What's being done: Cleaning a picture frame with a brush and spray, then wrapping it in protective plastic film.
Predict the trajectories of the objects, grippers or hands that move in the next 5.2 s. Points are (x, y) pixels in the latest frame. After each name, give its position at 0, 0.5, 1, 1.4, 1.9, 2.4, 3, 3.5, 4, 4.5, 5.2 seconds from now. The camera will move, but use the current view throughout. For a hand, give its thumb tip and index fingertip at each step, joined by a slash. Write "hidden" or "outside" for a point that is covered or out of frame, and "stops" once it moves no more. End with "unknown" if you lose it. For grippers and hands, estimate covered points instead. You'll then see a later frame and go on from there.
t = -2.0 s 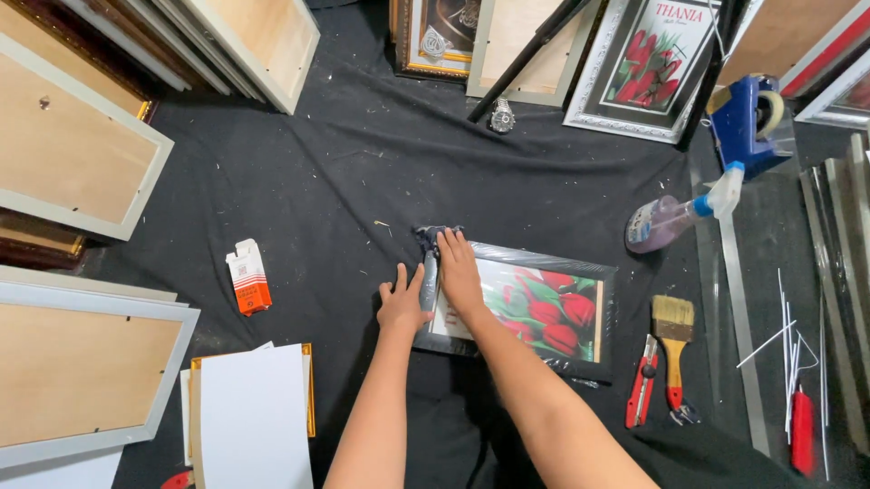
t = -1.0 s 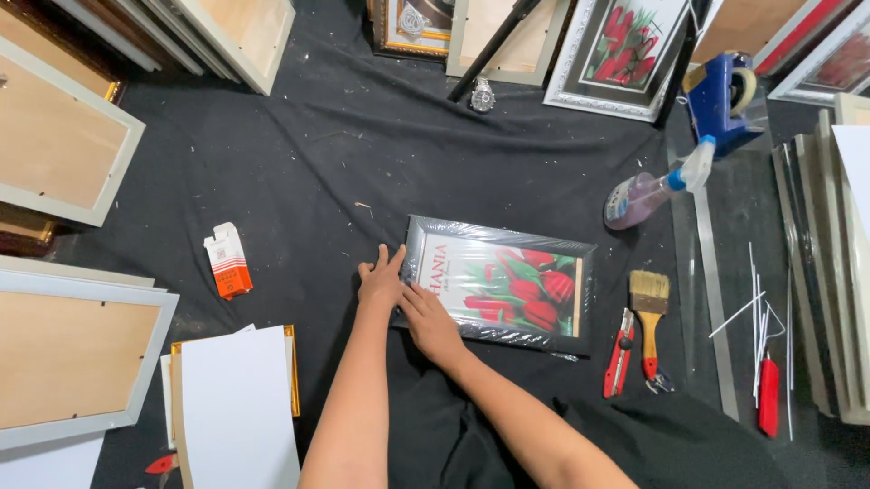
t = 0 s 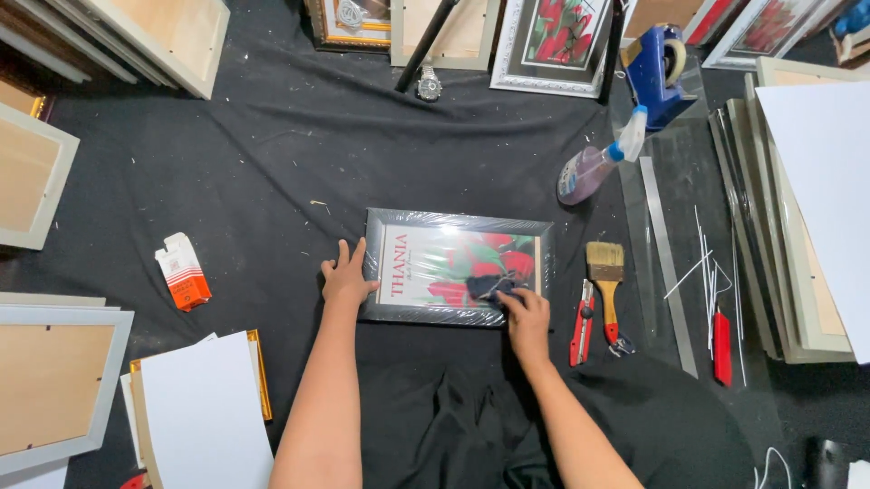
dark wiping cloth: (489, 287) (382, 289) (382, 275) (499, 286) (400, 283) (521, 294) (520, 232) (432, 226) (377, 246) (393, 224) (421, 244)
right hand: (511, 309)/(497, 294) (389, 304)/(391, 304) (381, 294)/(378, 288) (501, 303)/(499, 297) (403, 300)/(403, 297) (530, 300)/(529, 295) (528, 236)/(531, 230) (435, 236)/(435, 233) (377, 262)/(381, 259) (400, 232)/(400, 226) (424, 253)/(423, 251)

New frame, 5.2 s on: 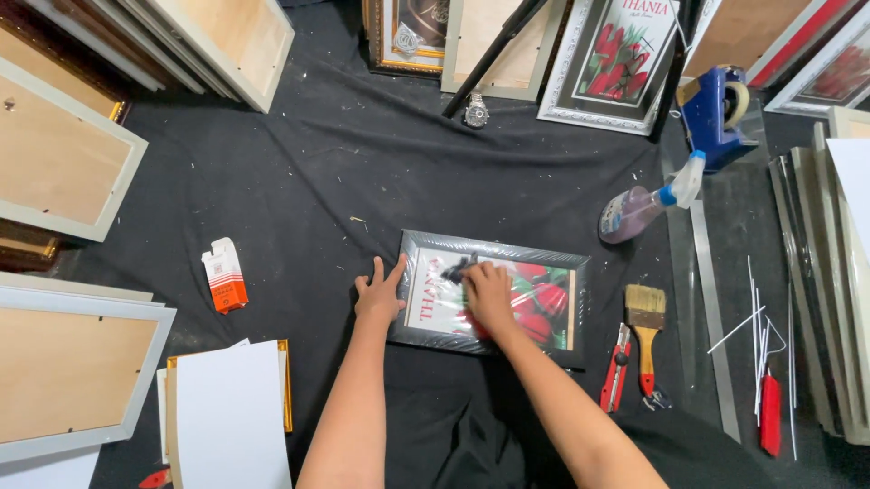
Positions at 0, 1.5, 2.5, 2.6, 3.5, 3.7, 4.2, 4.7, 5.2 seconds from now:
dark wiping cloth: (461, 270) (532, 264) (546, 284) (554, 266) (541, 263) (477, 255) (423, 296) (428, 274) (515, 325)
right hand: (463, 281)/(462, 278) (538, 274)/(535, 267) (561, 290)/(562, 288) (567, 268)/(570, 269) (548, 270)/(546, 267) (480, 269)/(478, 255) (415, 316)/(417, 316) (421, 291)/(423, 289) (516, 340)/(514, 339)

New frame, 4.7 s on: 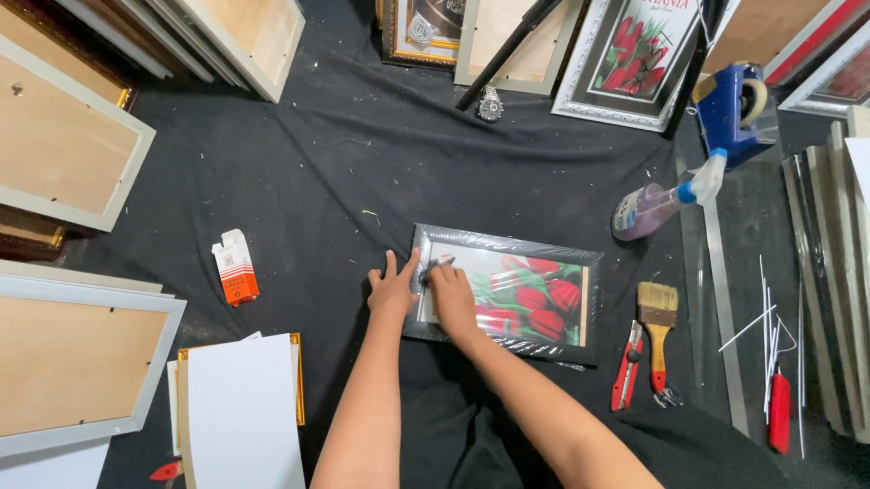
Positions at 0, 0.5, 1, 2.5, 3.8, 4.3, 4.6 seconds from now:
dark wiping cloth: (436, 269) (523, 321) (434, 301) (487, 249) (471, 263) (499, 276) (499, 306)
right hand: (429, 286)/(431, 284) (523, 336)/(521, 335) (425, 318)/(428, 315) (480, 257)/(484, 254) (473, 272)/(472, 268) (503, 284)/(504, 279) (498, 318)/(501, 314)

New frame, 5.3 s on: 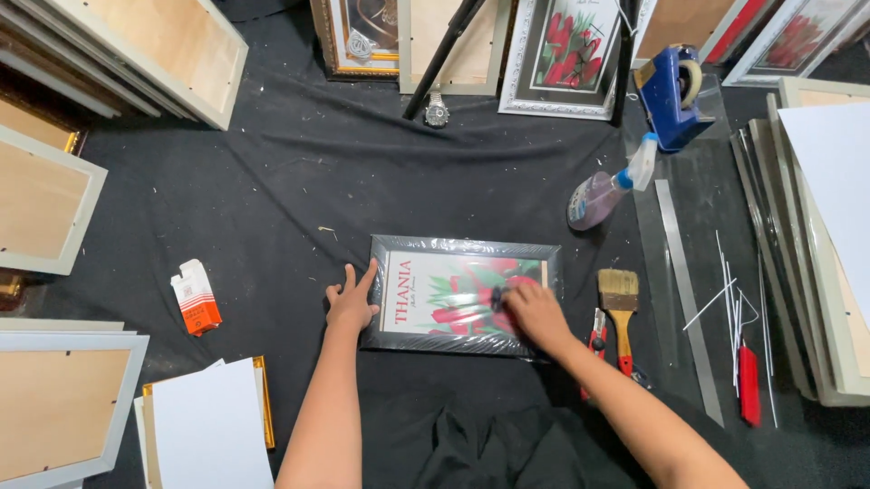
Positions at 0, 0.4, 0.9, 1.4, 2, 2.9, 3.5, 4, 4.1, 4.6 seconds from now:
dark wiping cloth: (502, 296) (497, 311) (529, 253) (525, 322) (421, 319) (515, 293) (500, 297) (419, 305) (418, 306) (424, 254)
left hand: (375, 304)/(370, 263) (375, 305)/(370, 264) (374, 304)/(369, 264) (376, 303)/(371, 263) (377, 305)/(372, 264) (520, 312)/(522, 305) (506, 325)/(512, 301) (434, 330)/(432, 309) (425, 333)/(425, 312) (440, 270)/(437, 253)
right hand: (509, 302)/(506, 299) (502, 322)/(501, 319) (536, 258)/(536, 254) (531, 328)/(529, 323) (432, 344)/(416, 334) (546, 325)/(550, 295) stops

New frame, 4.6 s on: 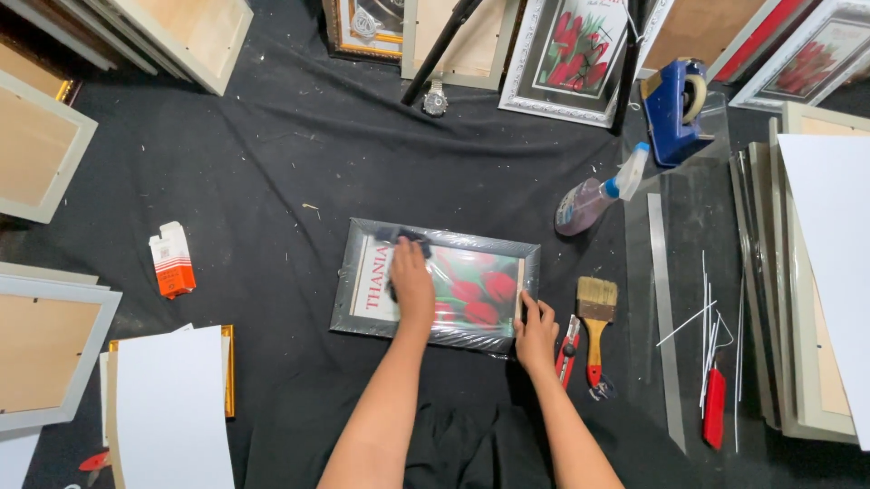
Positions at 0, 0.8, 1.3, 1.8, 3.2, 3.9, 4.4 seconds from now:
dark wiping cloth: (404, 242) (493, 253) (407, 240) (490, 256) (515, 291) (467, 324) (411, 305)
left hand: (418, 259)/(417, 242) (489, 279)/(499, 262) (419, 261)/(422, 247) (482, 269)/(494, 260) (507, 315)/(519, 296) (457, 338)/(466, 330) (421, 319)/(425, 308)

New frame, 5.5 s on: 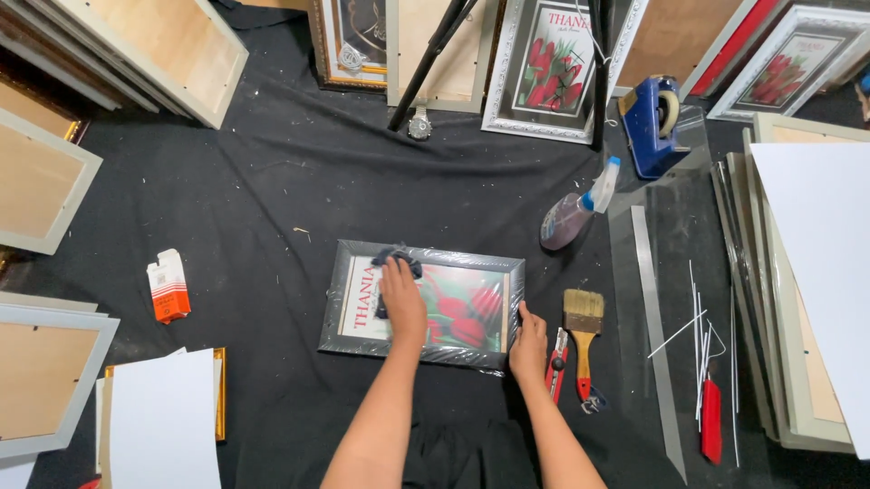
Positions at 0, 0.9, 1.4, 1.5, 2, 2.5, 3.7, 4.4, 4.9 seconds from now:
dark wiping cloth: (396, 265) (349, 265) (504, 273) (507, 288) (478, 314) (425, 331) (358, 285) (449, 261) (499, 314)
left hand: (408, 279)/(403, 259) (354, 286)/(351, 263) (508, 296)/(514, 275) (507, 311)/(517, 289) (475, 323)/(481, 313) (437, 347)/(442, 338) (369, 311)/(362, 293) (464, 284)/(456, 258) (502, 337)/(511, 316)

